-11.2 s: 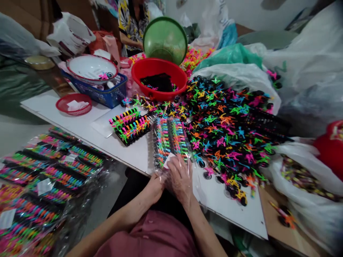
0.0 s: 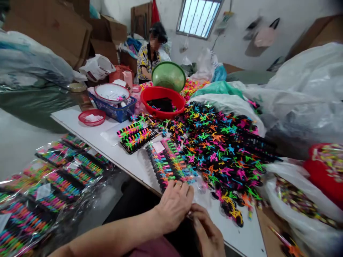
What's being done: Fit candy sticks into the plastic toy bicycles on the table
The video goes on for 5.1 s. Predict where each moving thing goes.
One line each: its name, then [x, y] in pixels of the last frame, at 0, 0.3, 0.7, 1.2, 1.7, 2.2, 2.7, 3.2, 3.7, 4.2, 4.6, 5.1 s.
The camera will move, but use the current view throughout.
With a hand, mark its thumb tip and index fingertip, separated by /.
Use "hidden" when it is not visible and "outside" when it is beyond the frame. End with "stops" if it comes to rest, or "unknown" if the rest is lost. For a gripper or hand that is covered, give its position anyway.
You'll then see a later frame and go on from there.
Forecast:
clear bag of toy bicycles: [169, 166] [170, 165] [168, 171] [165, 172] [162, 174] [166, 174] [164, 177] [164, 175] [167, 179] [181, 186] [179, 195] [178, 198]
small white paper label: [158, 147] [158, 146] [158, 148] [157, 150] [158, 151] [158, 151] [153, 157] [154, 150] [155, 168] [164, 184] [166, 188] [171, 194]
left hand: [187, 204]/[191, 193] [182, 196]/[184, 199] [185, 226]/[189, 203] [192, 227]/[196, 223] [162, 155]/[168, 147] [153, 147]/[158, 144] [142, 154]/[144, 148] [142, 159]/[146, 145] [146, 163]/[149, 158] [180, 163]/[185, 156] [189, 174]/[194, 170] [189, 174]/[193, 172]
right hand: [193, 218]/[190, 219] [195, 198]/[197, 187] [192, 220]/[186, 219] [170, 196]/[169, 180] [156, 169]/[157, 158] [154, 162]/[157, 152] [164, 172]/[155, 159] [155, 158]/[156, 148] [162, 178]/[161, 160] [174, 194]/[170, 179] [175, 204]/[174, 187] [179, 218]/[178, 196]

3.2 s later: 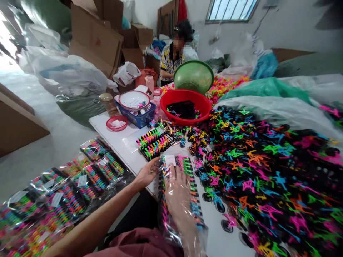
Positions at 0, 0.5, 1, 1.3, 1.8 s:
clear bag of toy bicycles: [178, 194] [181, 200] [200, 219] [197, 229] [194, 234]
small white paper label: [170, 161] [169, 182] [182, 206] [185, 213] [188, 222]
left hand: [156, 173]/[162, 158] [160, 177]/[164, 171] [198, 193]/[205, 183] [210, 208]/[218, 202] [210, 209]/[215, 204]
right hand: [168, 177]/[171, 165] [175, 204]/[174, 183] [187, 230]/[185, 208] [188, 244]/[189, 220] outside/[193, 235]

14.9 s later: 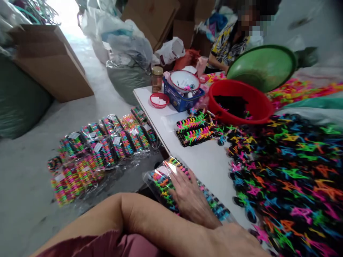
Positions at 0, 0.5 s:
left hand: outside [165, 158]/[168, 157]

